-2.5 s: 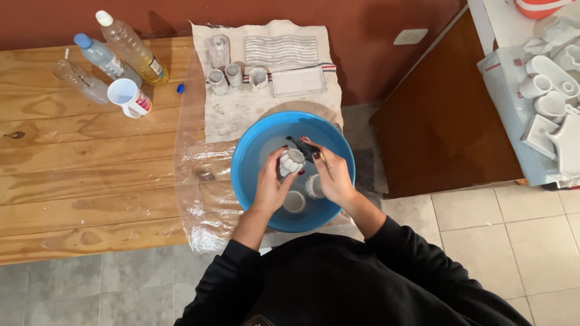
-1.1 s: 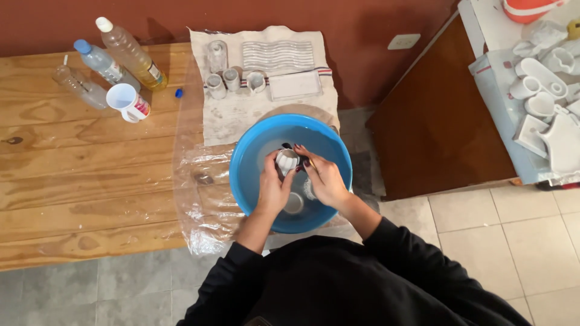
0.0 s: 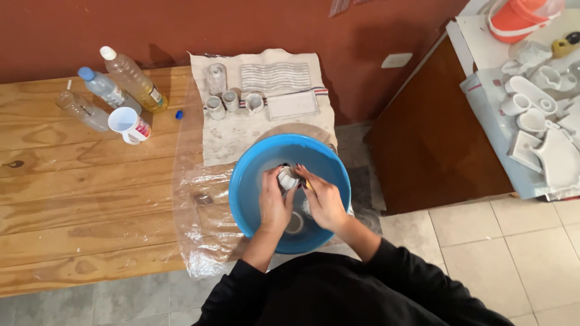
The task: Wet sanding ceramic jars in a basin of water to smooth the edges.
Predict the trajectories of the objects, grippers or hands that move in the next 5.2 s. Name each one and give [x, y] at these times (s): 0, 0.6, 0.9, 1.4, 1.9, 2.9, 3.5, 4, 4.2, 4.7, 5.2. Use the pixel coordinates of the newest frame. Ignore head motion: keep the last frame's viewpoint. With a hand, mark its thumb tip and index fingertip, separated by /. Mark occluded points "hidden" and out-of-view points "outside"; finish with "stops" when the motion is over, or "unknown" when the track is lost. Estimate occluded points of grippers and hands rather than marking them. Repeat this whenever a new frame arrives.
black and yellow sandpaper sheet: [299, 177] [293, 168] [297, 180] [298, 181] [299, 180] [322, 148] [339, 160] [331, 168] [333, 170] [343, 175] [343, 169]
tall fluted ceramic holder: [288, 179] [291, 180] [286, 182] [287, 183] [287, 185] hidden [311, 168] [292, 175] [285, 175] [294, 184] [289, 161]
left hand: [294, 185]/[281, 165] [298, 188]/[287, 168] [295, 187]/[282, 169] [296, 189]/[284, 172] [297, 191]/[284, 174] [312, 168]/[306, 163] [310, 179]/[308, 159] [297, 186]/[293, 157] [285, 182]/[275, 164] [296, 197]/[297, 187] [292, 181]/[282, 165]
right hand: [306, 184]/[298, 168] [303, 176]/[293, 163] [310, 192]/[294, 178] [308, 192]/[295, 181] [308, 192]/[295, 184] [337, 149]/[325, 140] [354, 159]/[341, 150] [346, 164]/[333, 165] [348, 165]/[337, 166] [358, 168]/[345, 168] [358, 163]/[345, 162]

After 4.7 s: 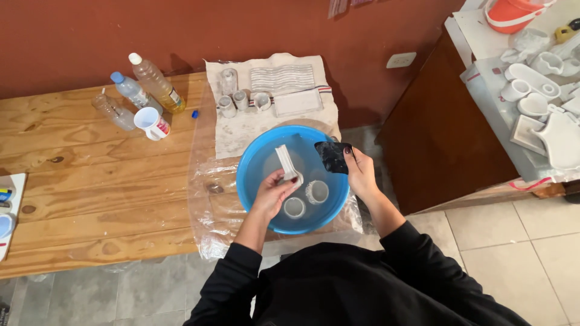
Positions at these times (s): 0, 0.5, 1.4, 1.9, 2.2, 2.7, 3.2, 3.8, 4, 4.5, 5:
black and yellow sandpaper sheet: [333, 157] [334, 151] [322, 157] [326, 146] [326, 149] [328, 153] [324, 150] [323, 155] [321, 154] [292, 150] [291, 152]
tall fluted ceramic holder: [288, 167] [285, 147] [231, 112] [241, 96] stops
twisted sculptural ceramic holder: [317, 192] [317, 192] [317, 192] [317, 192] [317, 192] [307, 181] [298, 177] [284, 170] [290, 170] [291, 175] [292, 178]
left hand: [291, 180]/[293, 172] [288, 166]/[279, 152] [241, 126]/[228, 118] [275, 172]/[279, 168] [288, 180]/[294, 170] [311, 190]/[303, 162] [292, 164]/[294, 163] [271, 155]/[290, 162] [272, 160]/[284, 162] [277, 159]/[282, 157] [279, 163]/[283, 161]
right hand: [347, 149]/[336, 151] [347, 144]/[336, 145] [336, 152]/[329, 158] [341, 139]/[333, 147] [341, 140]/[332, 146] [343, 144]/[333, 150] [336, 147]/[328, 149] [335, 148]/[325, 152] [332, 150]/[323, 155] [303, 155]/[292, 143] [303, 157]/[292, 145]

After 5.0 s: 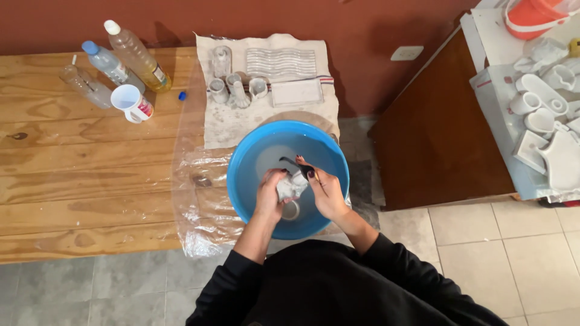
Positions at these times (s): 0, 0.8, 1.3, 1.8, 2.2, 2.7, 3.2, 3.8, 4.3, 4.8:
black and yellow sandpaper sheet: [298, 166] [294, 176] [298, 176] [299, 172] [320, 166] [310, 164] [310, 168] [295, 168] stops
left hand: [281, 172]/[285, 169] [279, 173]/[290, 174] [281, 175]/[291, 177] [278, 172]/[289, 172] [270, 171]/[276, 170] [276, 173]/[278, 169] [275, 172]/[274, 167] [274, 173]/[274, 168] [279, 176]/[276, 170] [281, 176]/[278, 171]
right hand: [310, 172]/[300, 158] [303, 185]/[291, 174] [305, 186]/[294, 175] [306, 180]/[297, 174] [336, 159]/[326, 155] [320, 169]/[312, 157] [315, 169]/[317, 164] [304, 178]/[293, 166] stops

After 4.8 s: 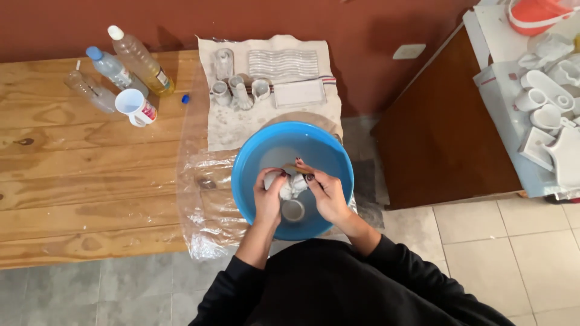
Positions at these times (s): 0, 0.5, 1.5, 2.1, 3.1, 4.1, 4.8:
black and yellow sandpaper sheet: [300, 170] [295, 173] [301, 168] [312, 170] [312, 172] [298, 166] [291, 169]
left hand: [283, 176]/[280, 170] [281, 175]/[277, 170] [286, 175]/[280, 168] [271, 175]/[277, 167] stops
right hand: [309, 177]/[298, 166] [309, 180]/[298, 168] [310, 176]/[300, 167] [322, 166]/[308, 156] [320, 168]/[313, 157] [310, 172]/[302, 161] [304, 185]/[293, 172]

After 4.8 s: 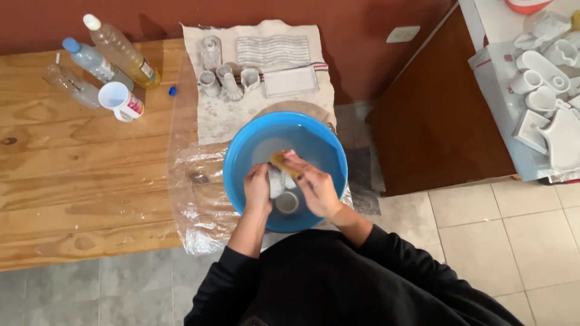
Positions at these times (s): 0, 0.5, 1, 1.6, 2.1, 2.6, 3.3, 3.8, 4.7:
black and yellow sandpaper sheet: [284, 164] [290, 163] [290, 163] [288, 163] [286, 172] [284, 168] [291, 164] stops
right hand: [297, 180]/[286, 167] [302, 177]/[290, 163] [304, 173]/[295, 159] [301, 179]/[291, 163] [300, 190]/[284, 171] [299, 180]/[290, 165] [303, 176]/[296, 159] stops

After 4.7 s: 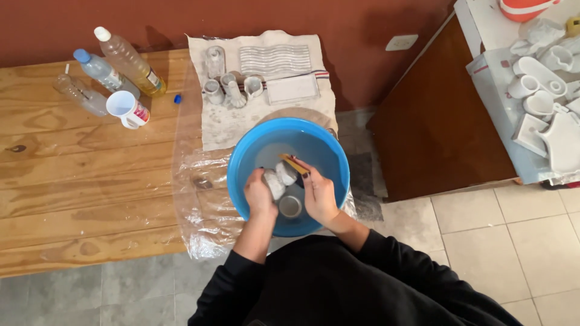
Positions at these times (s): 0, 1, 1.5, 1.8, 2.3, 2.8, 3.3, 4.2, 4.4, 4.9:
black and yellow sandpaper sheet: [295, 168] [298, 166] [295, 167] [290, 171] [298, 164] [293, 180] [280, 182] [285, 172] stops
twisted sculptural ceramic holder: [279, 179] [280, 178] [276, 174] [274, 174] [278, 179] [274, 183] [271, 189] [272, 183] stops
left hand: [259, 168]/[263, 166] [262, 167]/[267, 165] [258, 164]/[266, 163] [256, 166]/[265, 163] [261, 168]/[270, 166] [262, 167]/[273, 167] [261, 168]/[276, 165] [262, 168]/[276, 165] [261, 166]/[274, 161] [261, 167]/[270, 165]
right hand: [307, 178]/[297, 163] [307, 176]/[298, 162] [307, 179]/[299, 164] [304, 184]/[295, 166] [308, 168]/[296, 153] [313, 193]/[293, 181] [296, 192]/[279, 181] [299, 189]/[289, 173] [300, 189]/[287, 175] [298, 186]/[287, 170]

